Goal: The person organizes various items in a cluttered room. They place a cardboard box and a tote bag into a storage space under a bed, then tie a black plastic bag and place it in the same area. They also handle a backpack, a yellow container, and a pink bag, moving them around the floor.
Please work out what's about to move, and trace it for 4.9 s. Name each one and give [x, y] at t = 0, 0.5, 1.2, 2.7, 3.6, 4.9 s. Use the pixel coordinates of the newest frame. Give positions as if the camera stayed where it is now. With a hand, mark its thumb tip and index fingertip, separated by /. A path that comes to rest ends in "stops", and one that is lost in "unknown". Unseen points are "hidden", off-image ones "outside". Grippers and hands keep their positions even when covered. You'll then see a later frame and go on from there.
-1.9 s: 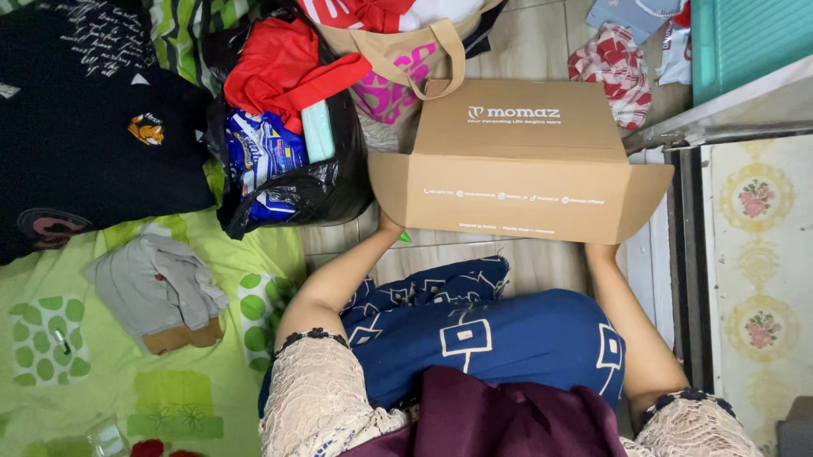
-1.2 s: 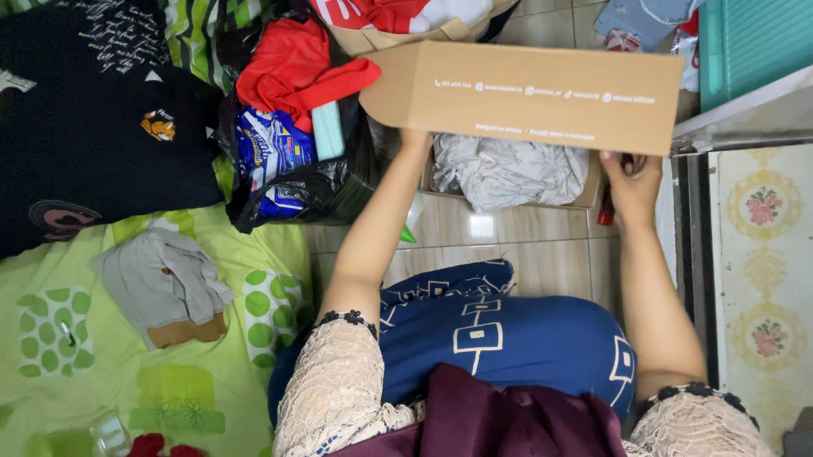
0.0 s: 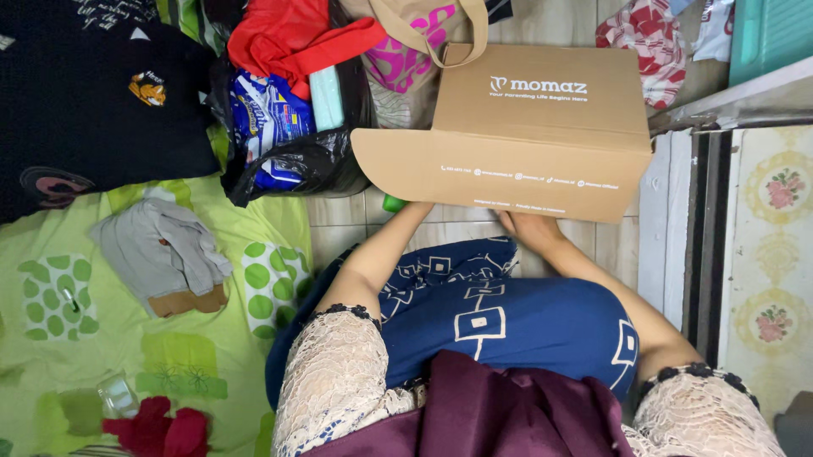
brown momaz cardboard box: [531, 129] [539, 128] [564, 136] [561, 96] [560, 104] [603, 126]
left hand: [458, 157]/[455, 143] [403, 154]/[382, 133] [446, 133]/[454, 131] [468, 150]/[444, 112] [473, 162]/[459, 109] [459, 173]/[471, 156]
right hand: [498, 213]/[499, 201] [502, 149]/[505, 137] [694, 203]/[659, 171] [626, 168]/[629, 154] [616, 164]/[658, 112] [479, 160]/[483, 149]

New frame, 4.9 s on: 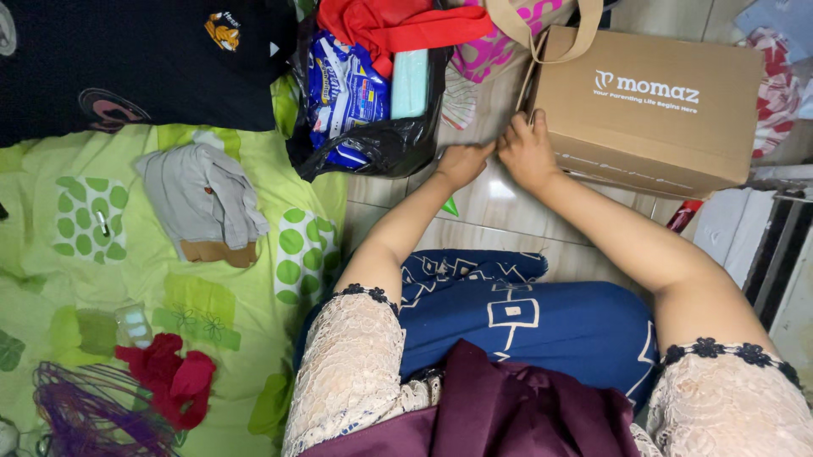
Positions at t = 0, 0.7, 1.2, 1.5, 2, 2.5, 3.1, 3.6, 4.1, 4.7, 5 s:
brown momaz cardboard box: [642, 108] [639, 126] [625, 114] [641, 135] [650, 185] [578, 133] [555, 140] [545, 133] [548, 114] [508, 124] [505, 133]
left hand: [479, 157]/[492, 138] [481, 166]/[504, 142] [482, 175]/[503, 132] [522, 171]/[521, 138] [546, 157]/[541, 139] [455, 143]/[464, 146] [479, 158]/[463, 125] [478, 164]/[463, 129] [460, 141]/[437, 128] [452, 120]/[421, 120] [448, 112]/[426, 100]
right hand: [505, 146]/[510, 134] [512, 156]/[513, 142] [523, 147]/[521, 101] [534, 145]/[538, 118] [547, 152]/[556, 144] [450, 189]/[441, 154] [595, 159]/[635, 145] [587, 160]/[615, 136] [625, 133]/[624, 129] [540, 95]/[568, 69] [525, 144]/[565, 107]

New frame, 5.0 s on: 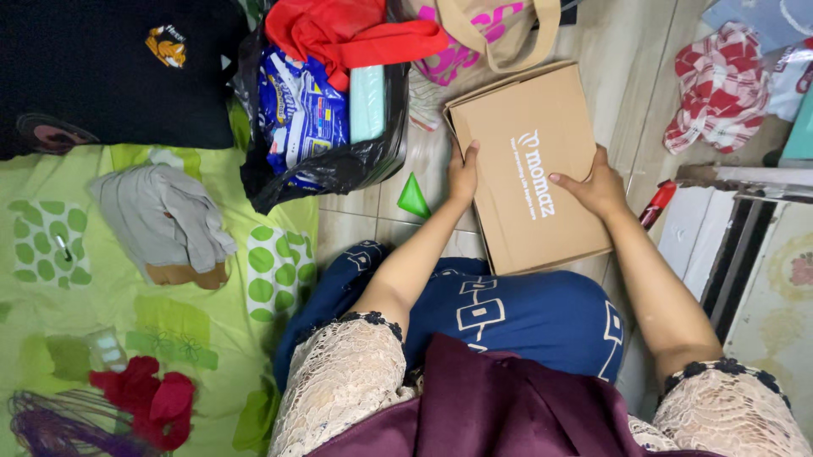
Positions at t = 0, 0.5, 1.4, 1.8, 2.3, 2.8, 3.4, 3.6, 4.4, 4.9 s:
brown momaz cardboard box: [531, 168] [513, 159] [812, 256] outside outside outside outside outside hidden hidden
left hand: [475, 145]/[453, 133] [449, 142]/[438, 133] [718, 192]/[732, 119] [755, 345]/[735, 324] outside outside outside outside [623, 245]/[634, 237] [677, 142]/[721, 94]
right hand: [551, 179]/[592, 146] [564, 123]/[566, 121] outside outside outside outside outside outside [724, 308]/[729, 295] [622, 232]/[625, 228]

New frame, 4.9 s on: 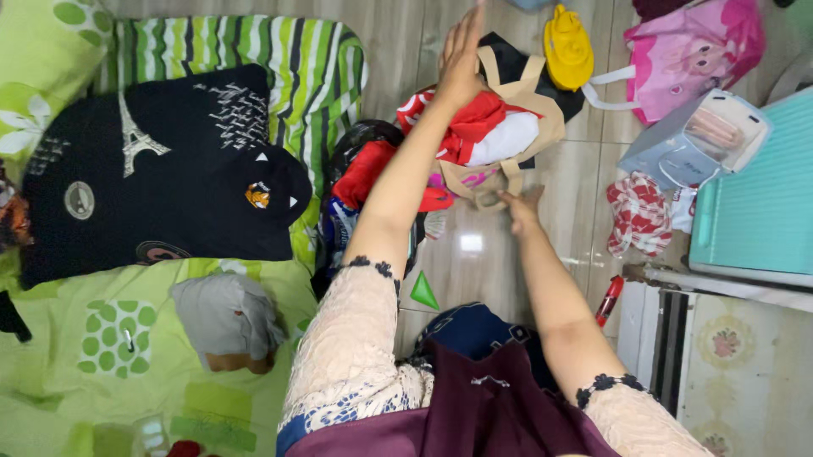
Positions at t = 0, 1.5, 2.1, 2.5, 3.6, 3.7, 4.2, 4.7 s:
beige tote bag with pink lettering: [493, 137] [688, 138] [644, 134] [601, 134] [612, 149] [616, 132] [617, 135] [612, 159]
red cloth with white lettering: [467, 124] [675, 151] [688, 139] [588, 157] outside stops
left hand: [484, 71]/[477, 9] [561, 148]/[563, 146] [537, 146]/[539, 127] [509, 229]/[516, 232] [566, 156]/[559, 147] [563, 148]/[556, 142] [576, 162]/[569, 158] [578, 197]/[577, 181]
right hand: [508, 187]/[515, 186] [619, 144]/[649, 114] [582, 178]/[612, 128] [530, 161]/[543, 114] [561, 181]/[561, 172] [579, 175]/[576, 166] [578, 165]/[611, 159] [590, 149]/[612, 165]

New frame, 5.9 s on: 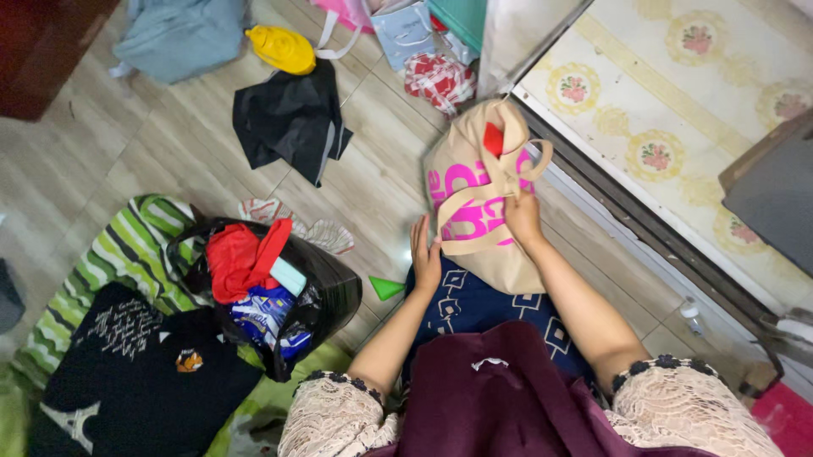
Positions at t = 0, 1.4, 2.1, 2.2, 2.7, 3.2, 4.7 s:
beige tote bag with pink lettering: [486, 197] [732, 49] [539, 277] [534, 290] [557, 283] [547, 271] outside
left hand: [441, 236]/[429, 216] [633, 85]/[619, 44] [505, 248]/[523, 228] [516, 239]/[523, 227] [537, 236]/[523, 231] [530, 225]/[514, 205] outside
right hand: [505, 191]/[503, 186] [783, 56]/[799, 31] [560, 282]/[556, 274] [560, 278]/[557, 265] [555, 249]/[556, 233] [542, 230]/[543, 244] outside

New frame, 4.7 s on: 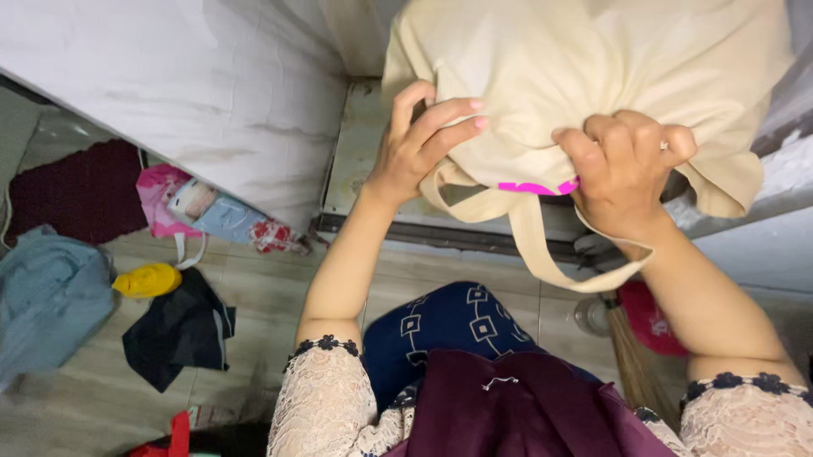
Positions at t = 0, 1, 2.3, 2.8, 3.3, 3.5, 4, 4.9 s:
beige tote bag with pink lettering: [578, 95] hidden [609, 57] [599, 53] [621, 33] [615, 25] outside [652, 33]

